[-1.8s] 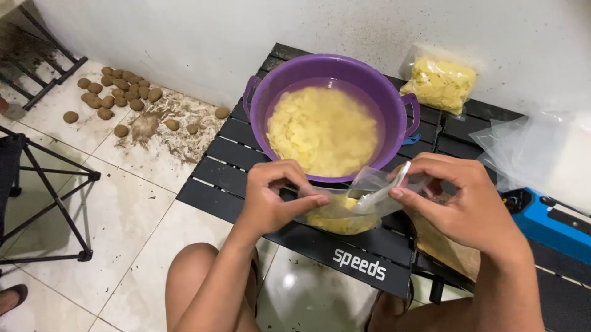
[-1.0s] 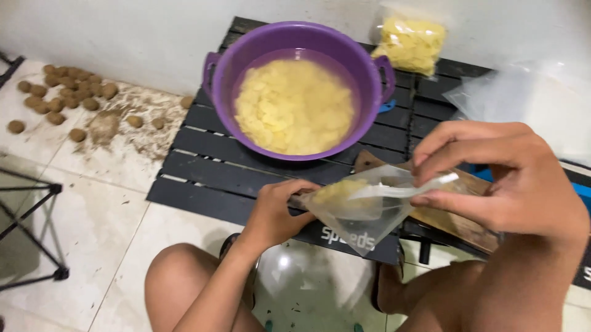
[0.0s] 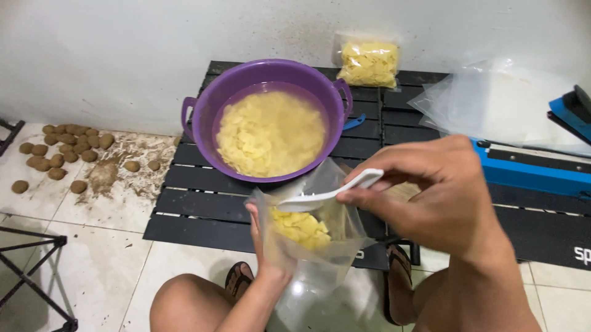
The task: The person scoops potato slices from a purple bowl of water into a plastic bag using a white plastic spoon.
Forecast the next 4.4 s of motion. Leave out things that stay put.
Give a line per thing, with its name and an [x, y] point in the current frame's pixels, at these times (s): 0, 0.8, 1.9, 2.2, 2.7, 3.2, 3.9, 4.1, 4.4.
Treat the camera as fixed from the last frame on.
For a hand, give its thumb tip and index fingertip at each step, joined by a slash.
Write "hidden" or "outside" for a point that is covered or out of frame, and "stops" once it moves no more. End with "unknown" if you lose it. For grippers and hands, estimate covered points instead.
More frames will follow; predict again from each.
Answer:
clear plastic bag of potato slices: [309, 226] [268, 207] [206, 209] [213, 215] [192, 180] [223, 187] [257, 176] [265, 176] [262, 170]
white plastic spoon: [325, 196] [438, 76] [289, 139] [280, 144] [290, 138] [296, 135] [316, 132] [322, 133] [315, 141]
left hand: [249, 207]/[272, 191] [174, 204]/[209, 184] [173, 199]/[180, 178] [153, 199]/[187, 178] [164, 208]/[191, 184] [173, 200]/[206, 188] [197, 189]/[221, 166] [202, 187]/[229, 169] [205, 180]/[237, 161]
right hand: [351, 193]/[350, 179] [505, 112]/[482, 109] [302, 140]/[297, 135] [296, 136]/[295, 138] [304, 133]/[301, 134] [315, 124]/[312, 128] [338, 127]/[337, 123] [346, 126]/[347, 124] [337, 134]/[336, 129]

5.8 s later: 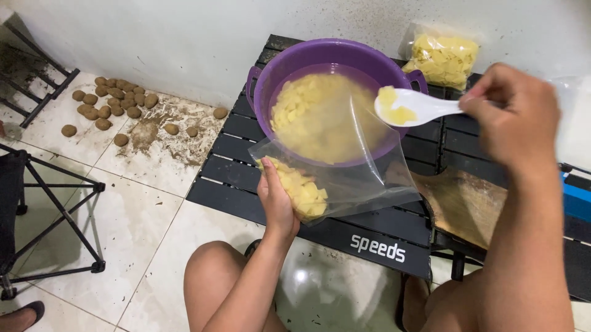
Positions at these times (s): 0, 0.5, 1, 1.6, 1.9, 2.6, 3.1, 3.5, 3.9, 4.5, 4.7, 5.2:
clear plastic bag of potato slices: [328, 171] [332, 175] [331, 176] [327, 177] [324, 174] [345, 186] [379, 167] [403, 166] [360, 177] [341, 186] [336, 185] [336, 188]
white plastic spoon: [432, 108] [438, 145] [378, 179] [360, 171] [362, 169] [382, 166] [407, 140] [425, 137] [394, 152] [371, 185] [379, 181] [375, 174]
left hand: [264, 163]/[287, 160] [269, 165]/[293, 163] [271, 171]/[297, 164] [284, 178]/[286, 172] [280, 175]/[295, 181] [272, 179]/[307, 166] [312, 187]/[343, 181] [321, 196]/[359, 181] [277, 182]/[320, 166] [262, 184]/[295, 159] [255, 180]/[293, 163] [255, 181]/[286, 155]
right hand: [464, 103]/[466, 105] [484, 125]/[487, 128] [420, 187]/[405, 170] [374, 172]/[371, 163] [380, 164]/[376, 159] [408, 161]/[404, 149] [450, 125]/[452, 117] [472, 121]/[473, 113] [433, 141]/[432, 133] [397, 196]/[388, 185] [408, 186]/[405, 177] [412, 172]/[404, 164]

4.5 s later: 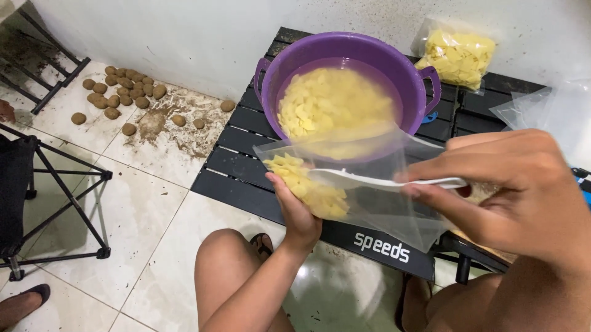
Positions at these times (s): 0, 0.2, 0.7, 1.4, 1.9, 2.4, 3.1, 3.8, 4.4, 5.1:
clear plastic bag of potato slices: [349, 183] [343, 181] [344, 185] [269, 144] [248, 131] [250, 132] [245, 133] [237, 130] [221, 143] [255, 152]
white plastic spoon: [383, 183] [392, 179] [388, 171] [444, 89] [370, 110] [380, 100] [378, 116] [372, 125] [367, 109] [382, 105]
left hand: [267, 178]/[301, 154] [261, 174]/[300, 158] [261, 175]/[293, 149] [209, 172]/[244, 152] [201, 159]/[230, 137] [210, 154]/[233, 132] [208, 166]/[239, 142] [204, 171]/[232, 139] [207, 170]/[248, 148] [208, 164]/[246, 151]
right hand: [411, 195]/[402, 183] [423, 184]/[420, 175] [427, 170]/[419, 161] [555, 71]/[524, 70] [391, 108]/[392, 99] [393, 88]/[408, 83] [401, 108]/[411, 99] [388, 117]/[398, 110] [379, 107]/[392, 97] [393, 99]/[398, 99]

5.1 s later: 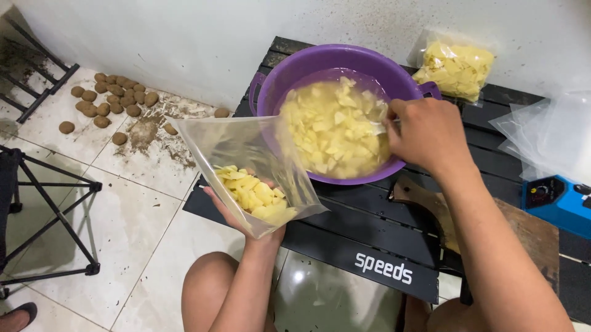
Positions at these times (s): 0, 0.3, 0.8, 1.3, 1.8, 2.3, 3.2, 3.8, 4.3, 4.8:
clear plastic bag of potato slices: [249, 177] [261, 170] [258, 163] [256, 161] [273, 178] [282, 183] [287, 196] [270, 212] [258, 205] [233, 192]
white plastic spoon: [381, 127] [370, 147] [371, 148] [389, 140] [400, 138] [375, 159] [396, 142] [371, 159] [383, 150] [368, 141]
left hand: [200, 191]/[240, 175] [206, 189]/[241, 174] [202, 187]/[230, 166] [213, 185]/[250, 174] [211, 192]/[250, 169] [212, 186]/[250, 174] [227, 184]/[258, 157] [281, 205]/[236, 178] [226, 188]/[245, 162] [213, 185]/[229, 158]
right hand: [393, 121]/[398, 121] [373, 144]/[378, 142] [382, 150]/[391, 144] [411, 124]/[408, 125] [404, 134]/[408, 132] [383, 152]/[376, 163] [421, 130]/[418, 131] [380, 156]/[377, 169] [404, 138]/[398, 141] [394, 136]/[386, 135]

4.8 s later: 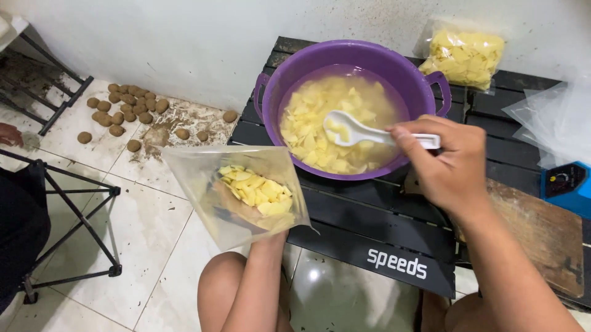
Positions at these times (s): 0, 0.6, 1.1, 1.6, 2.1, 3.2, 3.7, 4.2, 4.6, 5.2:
clear plastic bag of potato slices: [242, 192] [244, 186] [251, 166] [253, 162] [261, 157] [259, 158] [252, 163] [257, 170] [287, 178] [293, 172]
white plastic spoon: [374, 135] [366, 120] [379, 89] [353, 83] [363, 120] [373, 106] [372, 130] [395, 152] [403, 157] [405, 146]
left hand: [222, 185]/[237, 158] [228, 170]/[243, 148] [234, 164]/[245, 149] [229, 170]/[243, 156] [235, 175]/[248, 162] [248, 170]/[262, 160] [253, 171]/[269, 162] [249, 168]/[271, 157] [247, 177]/[270, 167] [240, 178]/[273, 169]
right hand: [400, 129]/[392, 128] [380, 111]/[382, 120] [397, 89]/[394, 85] [371, 85]/[370, 76] [380, 118]/[369, 115] [404, 107]/[398, 102] [396, 128]/[382, 124] [437, 153]/[420, 138] [428, 150]/[426, 148] [457, 119]/[436, 135]

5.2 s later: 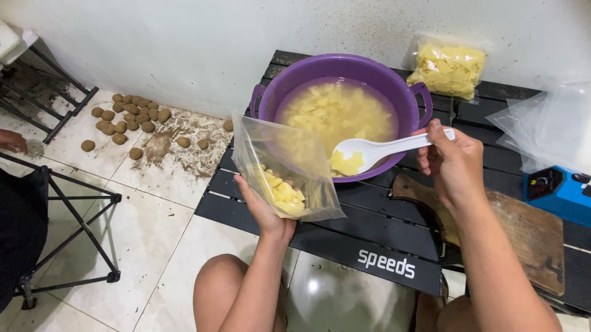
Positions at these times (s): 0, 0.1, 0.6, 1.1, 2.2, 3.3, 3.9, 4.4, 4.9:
clear plastic bag of potato slices: [284, 173] [287, 172] [284, 174] [284, 179] [283, 187] [290, 181] [293, 169] [313, 172] [325, 199]
white plastic spoon: [388, 148] [390, 146] [392, 142] [392, 144] [378, 153] [390, 155] [402, 141] [475, 130] [364, 231]
left hand: [233, 179]/[265, 171] [235, 179]/[267, 173] [231, 182]/[270, 176] [235, 181]/[266, 170] [246, 176]/[268, 161] [238, 180]/[271, 172] [239, 185]/[266, 161] [246, 188]/[282, 165] [255, 197]/[290, 176]
right hand: [434, 122]/[417, 136] [438, 120]/[424, 134] [443, 118]/[428, 131] [439, 120]/[424, 134] [411, 132]/[402, 143] [441, 135]/[426, 146] [458, 122]/[441, 133] [586, 109]/[552, 119] [394, 234]/[390, 222]

